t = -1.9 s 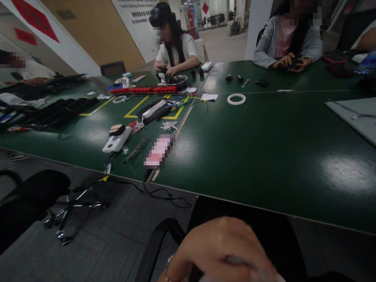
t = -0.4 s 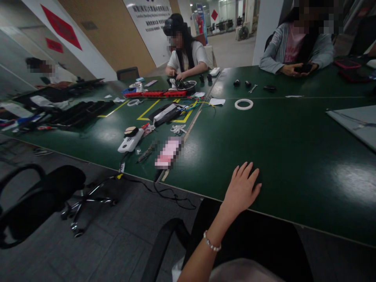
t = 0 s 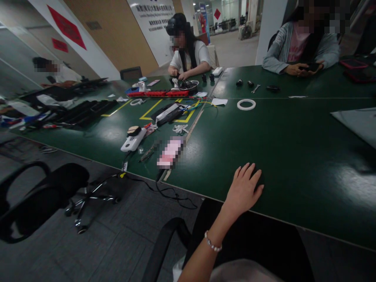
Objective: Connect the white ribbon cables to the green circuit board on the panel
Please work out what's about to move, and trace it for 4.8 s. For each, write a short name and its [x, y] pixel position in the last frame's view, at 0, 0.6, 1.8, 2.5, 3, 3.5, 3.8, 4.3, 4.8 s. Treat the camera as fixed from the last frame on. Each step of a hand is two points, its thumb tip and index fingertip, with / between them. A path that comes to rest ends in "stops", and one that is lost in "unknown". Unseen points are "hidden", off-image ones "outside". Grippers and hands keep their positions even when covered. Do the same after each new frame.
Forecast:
green circuit board in black bracket: hidden [327, 149] [279, 158] [279, 158] [283, 157] [280, 156] [276, 154] [276, 155] [276, 151]
gray metal display panel: [360, 125] [360, 125] [360, 125] [360, 125] [360, 125] [360, 125] [360, 125] outside outside
white adhesive strip: hidden hidden hidden hidden [351, 133] [295, 138] [300, 138] [331, 140] [366, 143]
white adhesive strip: hidden hidden hidden hidden [355, 148] [302, 149] [298, 147] [326, 147] [356, 147]
left hand: [264, 187]/[263, 171] [263, 186]/[263, 171] [258, 182]/[262, 172] [255, 178]/[261, 167] [283, 177]/[292, 155] [277, 164]/[280, 152] [274, 163]/[276, 147] [273, 163]/[277, 147] [273, 160]/[276, 144]

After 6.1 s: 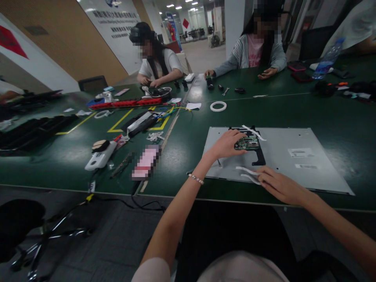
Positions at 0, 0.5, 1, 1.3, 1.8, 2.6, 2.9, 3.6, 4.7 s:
green circuit board in black bracket: [248, 143] [255, 151] [259, 149] [258, 149] [257, 149] [250, 149] stops
white adhesive strip: [247, 170] [242, 172] [261, 148] [272, 135] [268, 141] [274, 141] [256, 143] [253, 143] [257, 143]
white adhesive strip: [250, 179] [245, 180] [259, 157] [267, 144] [264, 145] [267, 148] [250, 156] [235, 149] [233, 148]
left hand: [246, 152]/[247, 138] [254, 159]/[255, 147] [262, 153]/[263, 139] [259, 142]/[261, 137] [258, 143]/[261, 137] [256, 142]/[258, 143] [248, 149]/[251, 151] [234, 148]/[235, 142] [236, 153]/[237, 143]

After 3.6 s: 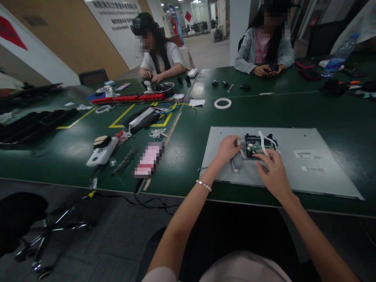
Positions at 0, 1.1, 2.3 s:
white adhesive strip: [263, 143] [267, 142] [278, 160]
left hand: [241, 147]/[241, 141] [242, 152]/[244, 142] [283, 180]/[278, 164]
right hand: [259, 164]/[255, 156] [263, 163]/[259, 157] [281, 160]/[282, 157]

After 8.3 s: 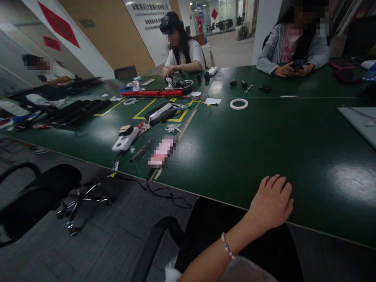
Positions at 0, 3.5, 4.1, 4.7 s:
second green circuit board in black bracket: hidden hidden [267, 158] [276, 153]
left hand: [296, 202]/[292, 187] [294, 202]/[293, 189] [292, 199]/[293, 190] [291, 152]/[283, 150]

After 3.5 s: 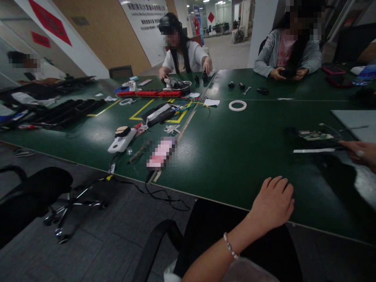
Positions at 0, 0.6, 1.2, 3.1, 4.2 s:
second green circuit board in black bracket: hidden [268, 159] [277, 153] [277, 154] [273, 134]
second gray metal display panel: [360, 125] [360, 125] [360, 125] [360, 125] [347, 159]
left hand: [296, 201]/[294, 188] [294, 198]/[294, 189] [292, 152]/[283, 150] [282, 168]/[282, 152] [268, 146]/[273, 138]

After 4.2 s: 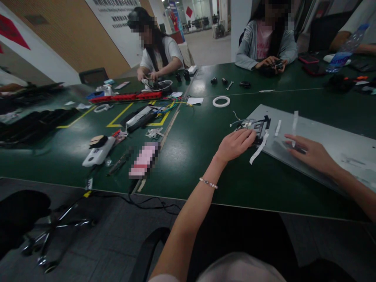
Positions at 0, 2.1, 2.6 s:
second green circuit board in black bracket: [254, 129] [260, 145] [264, 150]
second gray metal display panel: [320, 149] [303, 152] hidden
pair of white adhesive strips: [287, 124] [339, 122] hidden
left hand: [250, 142]/[255, 134] [251, 146]/[261, 139] [257, 152]/[265, 147]
right hand: [291, 149]/[288, 135] [347, 119]/[340, 127] unknown

